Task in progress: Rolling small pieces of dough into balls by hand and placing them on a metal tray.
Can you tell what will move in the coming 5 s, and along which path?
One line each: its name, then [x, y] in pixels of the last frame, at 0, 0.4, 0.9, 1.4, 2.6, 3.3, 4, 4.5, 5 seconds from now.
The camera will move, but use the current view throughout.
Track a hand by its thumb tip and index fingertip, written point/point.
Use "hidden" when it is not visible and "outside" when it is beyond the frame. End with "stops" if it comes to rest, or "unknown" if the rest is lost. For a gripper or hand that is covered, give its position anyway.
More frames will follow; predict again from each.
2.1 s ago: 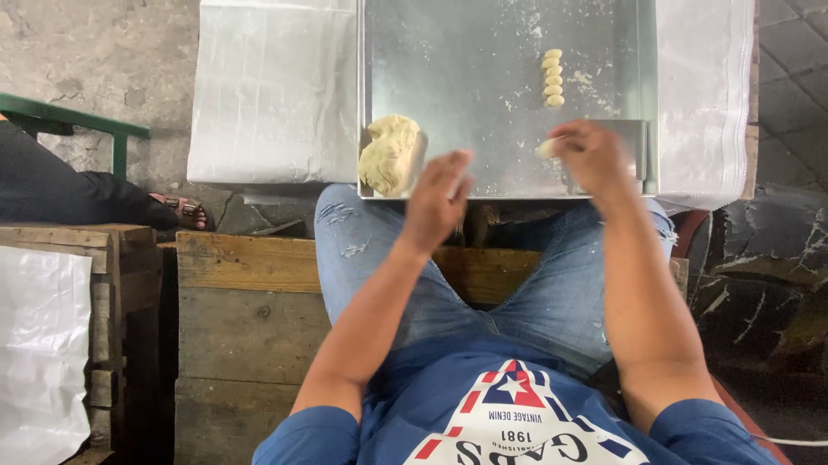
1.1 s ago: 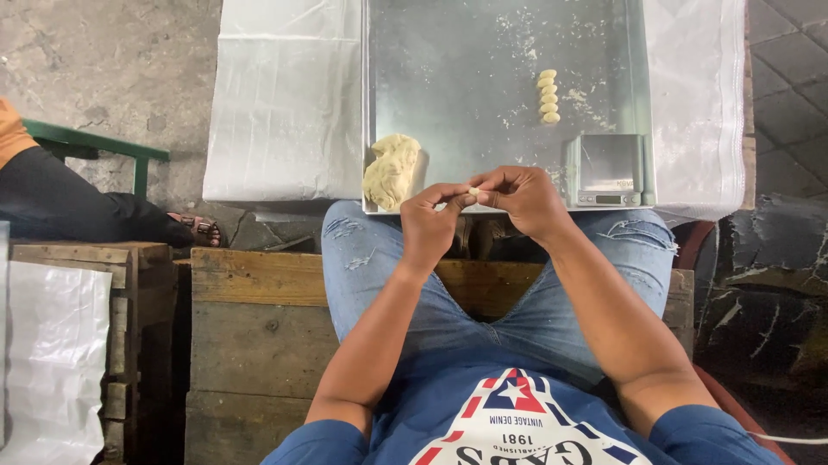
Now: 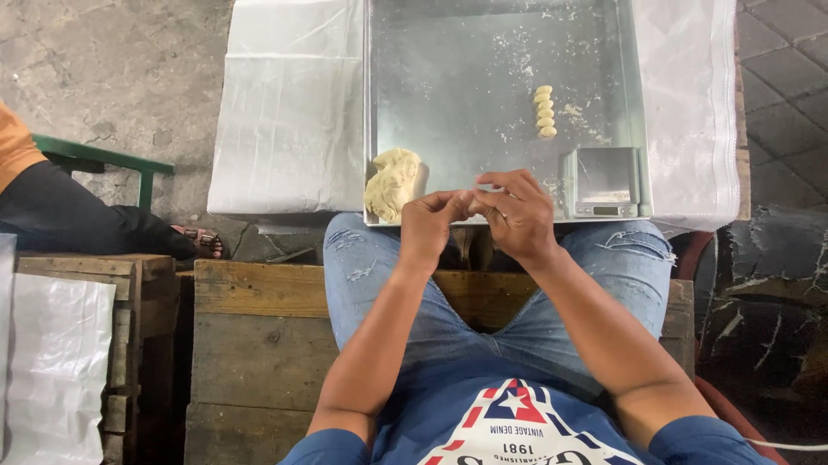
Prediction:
left hand: [469, 193]/[471, 195] [474, 198]/[476, 195] [469, 193]/[468, 191] [474, 191]/[487, 195] [389, 177]/[432, 129] [438, 195]/[492, 162] [405, 161]/[482, 150] [433, 169]/[510, 156] [449, 185]/[525, 164]
right hand: [469, 201]/[473, 193] [473, 200]/[484, 190] [470, 193]/[469, 187] [476, 195]/[476, 189] [436, 254]/[431, 178] [454, 240]/[459, 141] [449, 293]/[436, 179] [464, 257]/[464, 145] [472, 250]/[473, 124]

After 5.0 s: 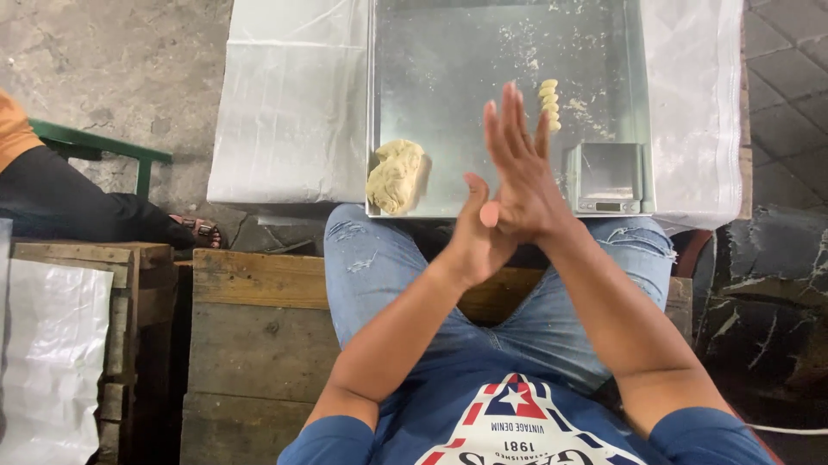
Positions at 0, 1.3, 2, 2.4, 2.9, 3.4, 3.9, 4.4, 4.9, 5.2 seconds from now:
left hand: [454, 176]/[531, 158] [448, 156]/[522, 149] [436, 158]/[504, 134] [432, 169]/[505, 135] [428, 157]/[506, 129] [412, 159]/[497, 121] [419, 156]/[505, 130] [429, 163]/[509, 126] [426, 175]/[507, 138] [457, 200]/[519, 150]
right hand: [477, 242]/[481, 114] [483, 253]/[489, 121] [447, 313]/[439, 187] [448, 319]/[437, 191] [459, 317]/[445, 190] [464, 307]/[455, 183] [467, 298]/[485, 157] [474, 306]/[479, 167] [478, 302]/[477, 162] [477, 333]/[464, 191]

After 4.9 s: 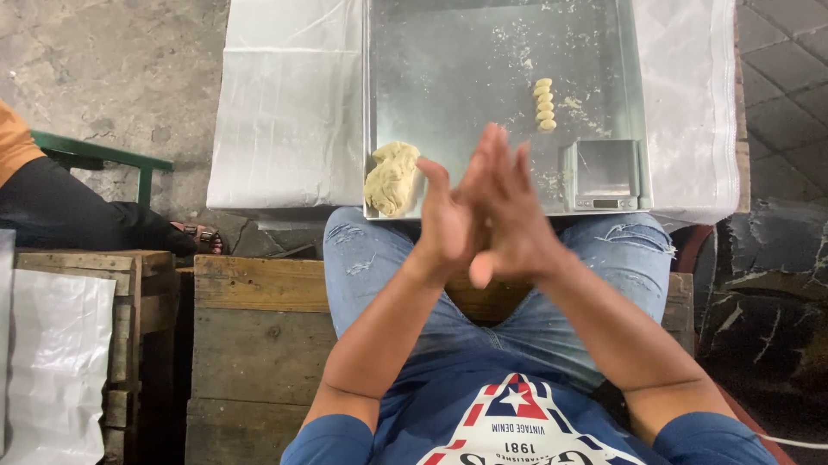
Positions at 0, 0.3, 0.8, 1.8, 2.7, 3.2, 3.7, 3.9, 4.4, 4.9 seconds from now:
left hand: [420, 174]/[499, 136] [451, 198]/[512, 147] [457, 184]/[496, 147] [447, 151]/[517, 128] [461, 161]/[541, 153] [445, 181]/[516, 142] [447, 158]/[527, 135] [459, 169]/[536, 136] [457, 170]/[533, 141] [450, 153]/[533, 136]
right hand: [474, 299]/[469, 160] [474, 330]/[456, 189] [454, 342]/[446, 199] [457, 333]/[443, 198] [482, 330]/[458, 181] [462, 334]/[441, 198] [464, 333]/[440, 206] [508, 257]/[512, 122] [502, 233]/[511, 109] [487, 234]/[495, 105]

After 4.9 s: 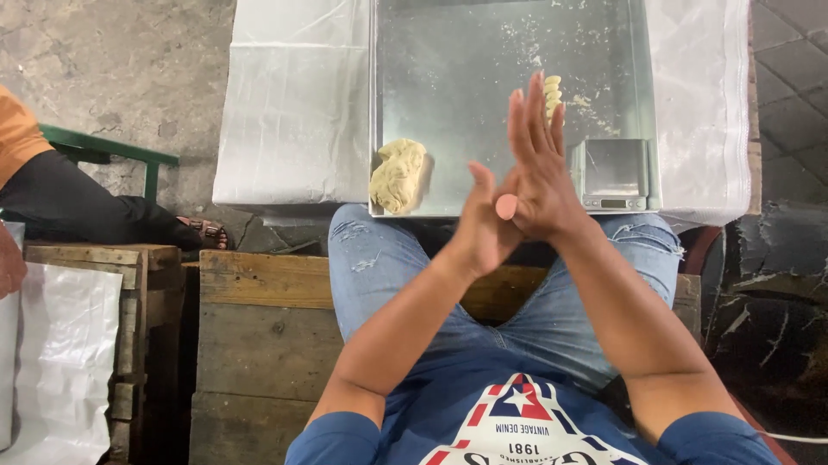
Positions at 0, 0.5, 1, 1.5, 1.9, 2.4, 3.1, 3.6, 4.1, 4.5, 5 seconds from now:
small dough piece: hidden hidden hidden [508, 195] hidden hidden [466, 188] [542, 138] [553, 130] stops
left hand: [459, 149]/[544, 132] [467, 186]/[511, 158] [470, 154]/[537, 153] [471, 173]/[503, 124] [504, 222]/[500, 144] [479, 198]/[486, 139] [420, 149]/[481, 124] [411, 166]/[441, 148] [432, 178]/[450, 166] [432, 166]/[418, 146] [417, 168]/[414, 155]
right hand: [496, 231]/[506, 100] [471, 230]/[481, 119] [471, 252]/[477, 135] [561, 173]/[511, 114] [576, 150]/[522, 89] [548, 169]/[519, 98] [460, 203]/[466, 167] [541, 147]/[545, 138] [562, 132]/[560, 128] [498, 150]/[497, 138] [421, 161]/[418, 146]

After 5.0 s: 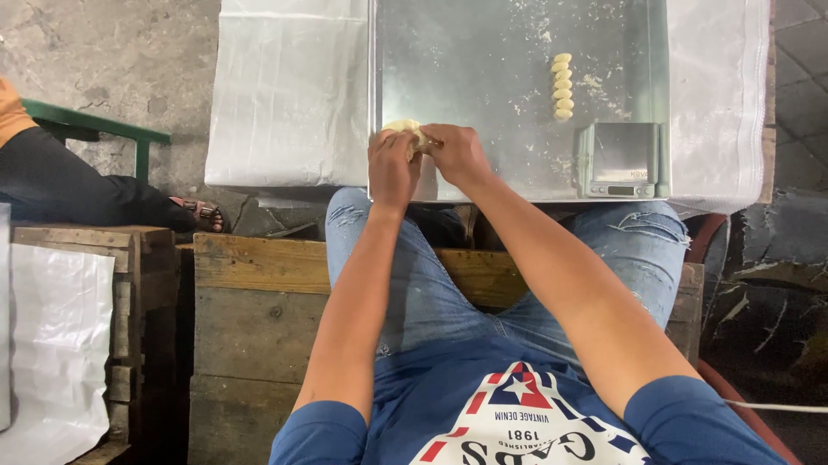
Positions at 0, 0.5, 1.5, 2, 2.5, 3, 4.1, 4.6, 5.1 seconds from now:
small dough piece: hidden hidden [502, 166] [567, 157] [635, 147] [631, 147] hidden hidden hidden
left hand: [420, 153]/[417, 139] [426, 152]/[423, 139] [424, 149]/[422, 137] [424, 148]/[423, 136] [422, 148]/[424, 136] [424, 145]/[421, 128] [474, 183]/[487, 166] [480, 212]/[522, 170] [463, 191]/[504, 180]
right hand: [424, 145]/[421, 130] [426, 150]/[425, 146] [502, 153]/[494, 165] [594, 138]/[584, 149] [672, 131]/[657, 123] [629, 149]/[639, 141] [469, 190]/[455, 167] [459, 228]/[466, 145] [473, 251]/[474, 147]

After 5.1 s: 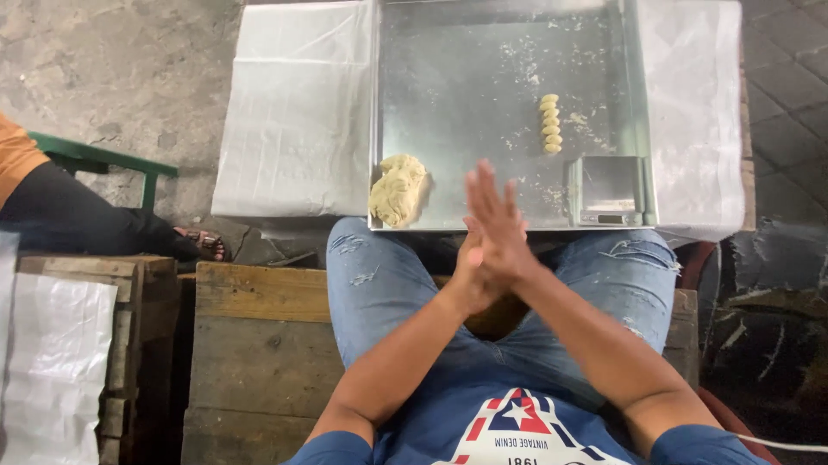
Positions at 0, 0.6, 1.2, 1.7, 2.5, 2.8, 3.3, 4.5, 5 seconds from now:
left hand: [458, 222]/[497, 212] [462, 202]/[517, 190] [434, 193]/[497, 179] [464, 191]/[497, 129] [438, 154]/[510, 119] [476, 173]/[540, 159] [499, 170]/[548, 154] [443, 173]/[505, 125] [444, 194]/[504, 132]
right hand: [468, 278]/[468, 181] [451, 333]/[437, 220] [448, 294]/[443, 203] [526, 236]/[514, 120] [481, 327]/[470, 179] [508, 275]/[507, 126] [496, 281]/[504, 125] [476, 311]/[473, 169] [491, 320]/[482, 165]

